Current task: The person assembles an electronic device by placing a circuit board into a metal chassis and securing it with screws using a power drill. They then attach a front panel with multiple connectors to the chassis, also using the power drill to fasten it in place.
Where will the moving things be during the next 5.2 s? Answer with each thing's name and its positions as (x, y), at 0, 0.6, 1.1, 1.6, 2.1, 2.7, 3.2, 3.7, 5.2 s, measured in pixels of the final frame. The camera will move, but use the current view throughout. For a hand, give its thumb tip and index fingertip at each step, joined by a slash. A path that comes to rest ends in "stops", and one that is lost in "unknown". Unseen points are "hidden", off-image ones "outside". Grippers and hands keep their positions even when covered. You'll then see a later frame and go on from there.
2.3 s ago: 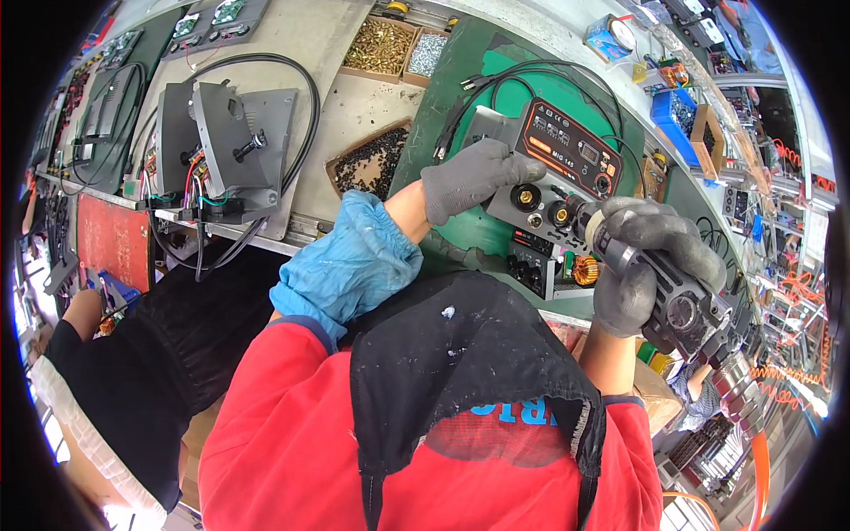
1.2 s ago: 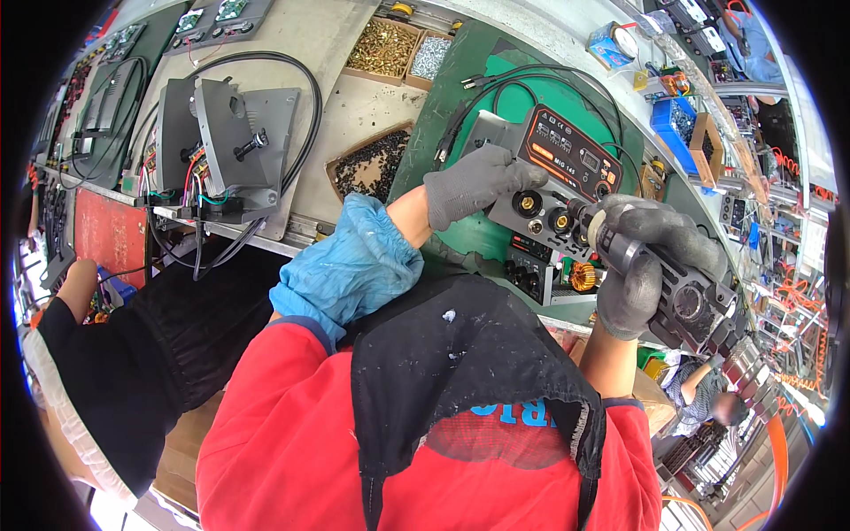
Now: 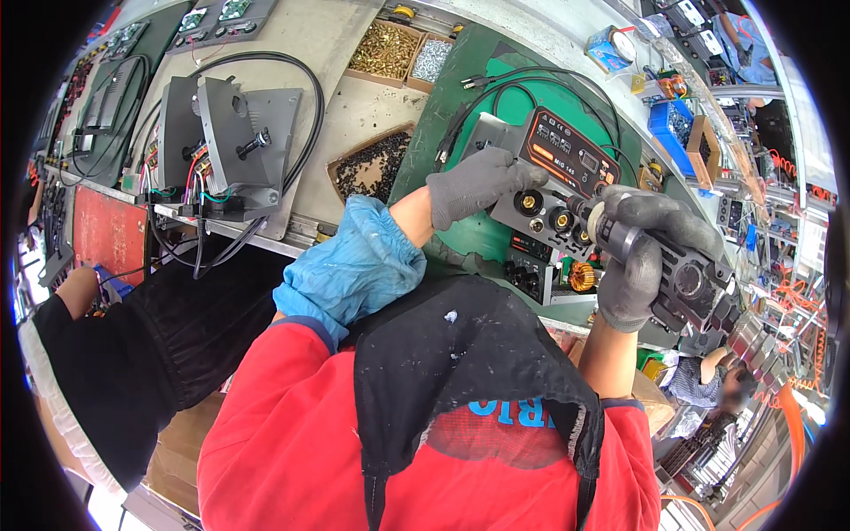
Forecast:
pneumatic drill with orange hose: (667, 268) (667, 262) (705, 315) (655, 347) (642, 418) (640, 447) (663, 345) (658, 323) (588, 326)
MIG 145 front panel assembly: (555, 183) (556, 190) (558, 227) (542, 260) (553, 252) (561, 247) (549, 240) (552, 228) (623, 232)
MIG 145 front panel assembly: (551, 273) (551, 273) (551, 273) hidden hidden hidden hidden hidden (579, 273)
left hand: (543, 177)/(537, 187) (539, 176)/(534, 186) (443, 165)/(454, 142) (443, 196)/(449, 173) (501, 210)/(507, 205) (531, 228)/(537, 231) (525, 239)/(531, 241) (538, 252)/(539, 255) (525, 271)/(529, 271)
right hand: (641, 249)/(681, 218) (631, 238)/(683, 204) (697, 296)/(741, 273) (674, 361)/(683, 288) (658, 405)/(657, 408) (676, 461)/(705, 440) (693, 336)/(701, 308) (726, 301)/(726, 312) (570, 326)/(578, 306)

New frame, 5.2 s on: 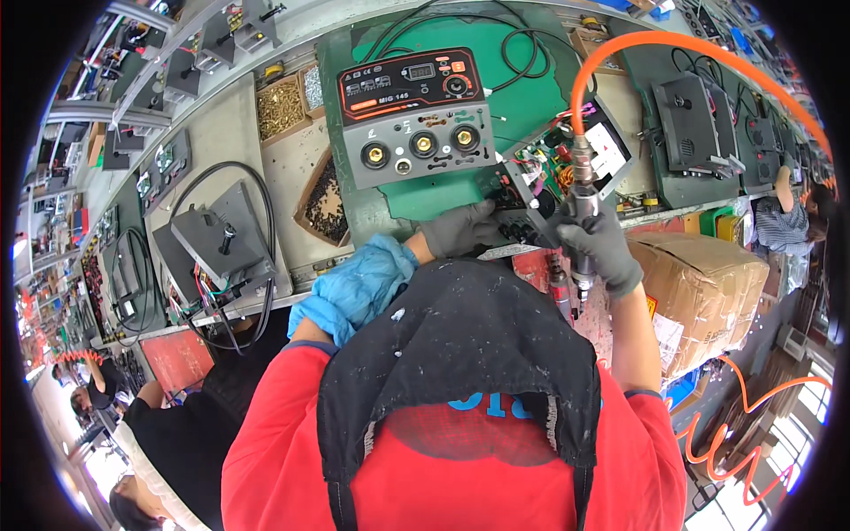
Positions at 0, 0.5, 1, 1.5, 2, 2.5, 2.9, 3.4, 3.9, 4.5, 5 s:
pneumatic drill with orange hose: (583, 219) (644, 235) (746, 271) (751, 259) (754, 254) (744, 233) (737, 230) (737, 225) stops
MIG 145 front panel assembly: (558, 170) (596, 173) (627, 158) (648, 168) (656, 164) stops
left hand: (493, 201)/(504, 198) (584, 173)/(563, 135) (620, 150)/(600, 128) (641, 172)/(634, 168) (647, 161)/(644, 158) (644, 160)/(641, 160) (647, 161)/(644, 160) (639, 161)/(647, 167) (643, 162)/(644, 164) (646, 164)/(641, 167) (643, 163)/(643, 171)
right hand: (559, 230)/(562, 204) (652, 206)/(653, 195) (767, 278)/(786, 244) (770, 269)/(788, 246) (767, 276)/(772, 238) (751, 233)/(770, 215) (737, 216)/(739, 202) (729, 209)/(758, 196) (737, 208)/(751, 188) (739, 205)/(749, 185) (734, 202)/(743, 180)

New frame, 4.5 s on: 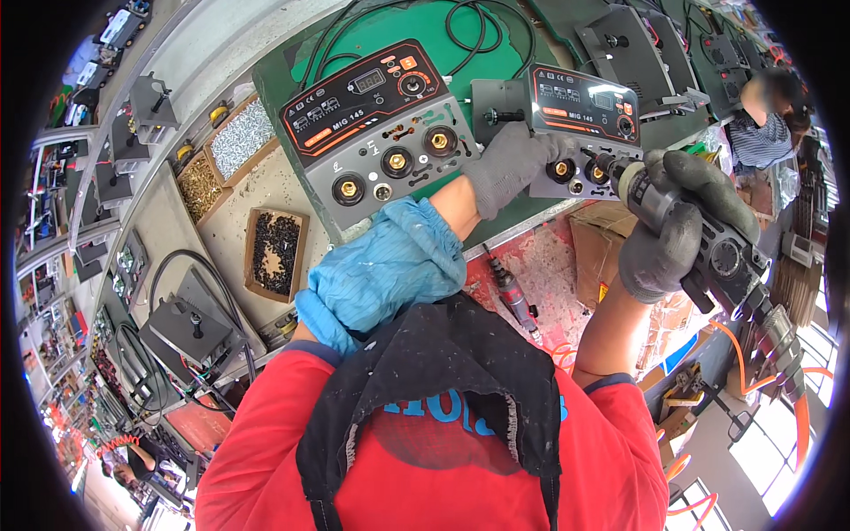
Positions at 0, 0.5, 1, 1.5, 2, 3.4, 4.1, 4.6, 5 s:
pneumatic drill with orange hose: (693, 232) (693, 228) (693, 226) (693, 226) (695, 224) (700, 212) (725, 267) (731, 283) (730, 283)
left hand: (568, 142)/(567, 143) (565, 143)/(568, 150) (566, 132)/(571, 146) (571, 142)/(572, 145) (566, 142)/(572, 152) (572, 146)/(572, 144) (564, 142)/(572, 147) (550, 138)/(554, 130) (559, 135)/(561, 132)
right hand: (689, 210)/(708, 168) (682, 202)/(697, 161) (684, 202)/(708, 166) (689, 202)/(707, 170) (692, 202)/(719, 164) (691, 184)/(686, 145) (734, 257)/(755, 203) (740, 302)/(770, 254) (732, 281)/(778, 257)

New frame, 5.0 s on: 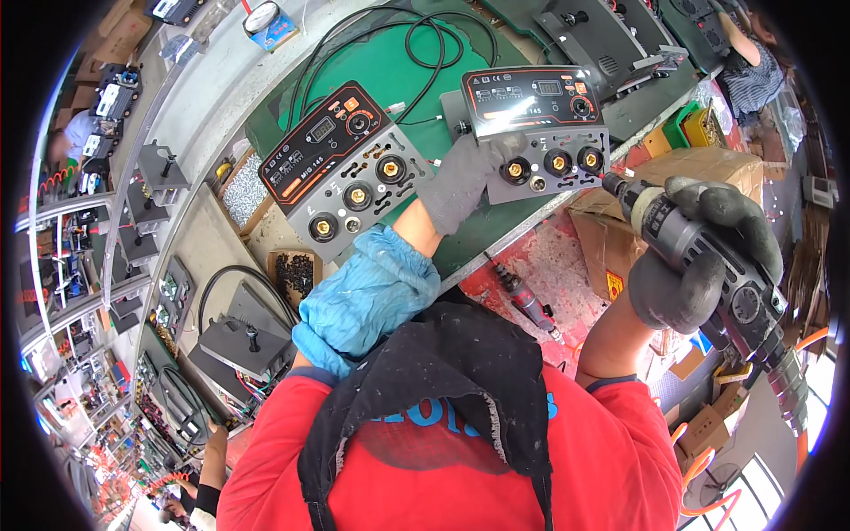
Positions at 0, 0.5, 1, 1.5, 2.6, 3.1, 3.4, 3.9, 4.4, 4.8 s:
pneumatic drill with orange hose: (707, 259) (777, 307) (713, 333) (297, 380) (124, 29) hidden hidden hidden hidden hidden
MIG 145 front panel assembly: (539, 134) (523, 215) (368, 366) (269, 393) (277, 367) (278, 363) (281, 375) (283, 383) (282, 396) (281, 405)
left hand: (519, 136)/(528, 130) (488, 224)/(520, 204) (326, 378)/(365, 330) (252, 412)/(263, 382) (259, 395)/(265, 368) (262, 386)/(262, 370) (256, 395)/(259, 369) (247, 407)/(254, 370) (265, 393)/(266, 373) (272, 400)/(267, 389)
right hand: (708, 257)/(764, 215) (801, 336)/(818, 260) (773, 391)/(819, 285) outside/(128, 415) unknown

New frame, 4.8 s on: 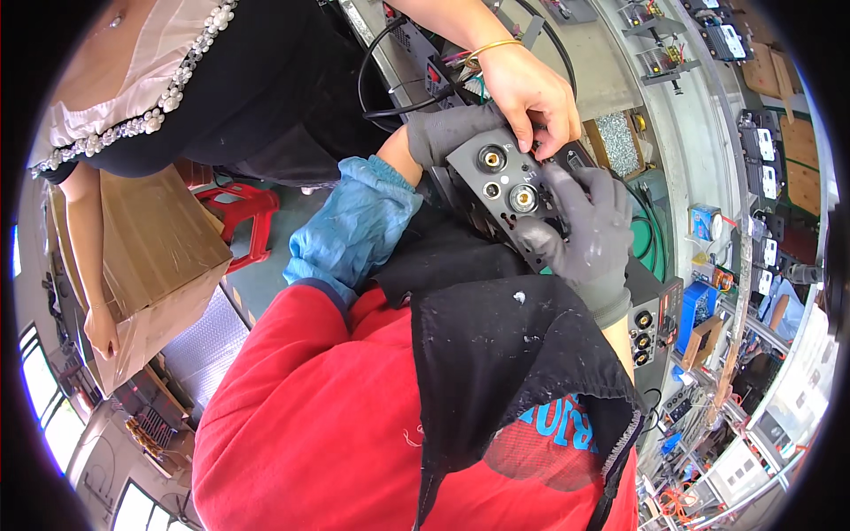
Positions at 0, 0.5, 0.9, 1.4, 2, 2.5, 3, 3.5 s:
left hand: (520, 156)/(537, 159) (511, 153)/(525, 168) (512, 166)/(523, 175) (517, 162)/(529, 169) (514, 170)/(523, 170) (511, 165)/(526, 162) stops
right hand: (516, 227)/(558, 166) (544, 223)/(581, 187) stops

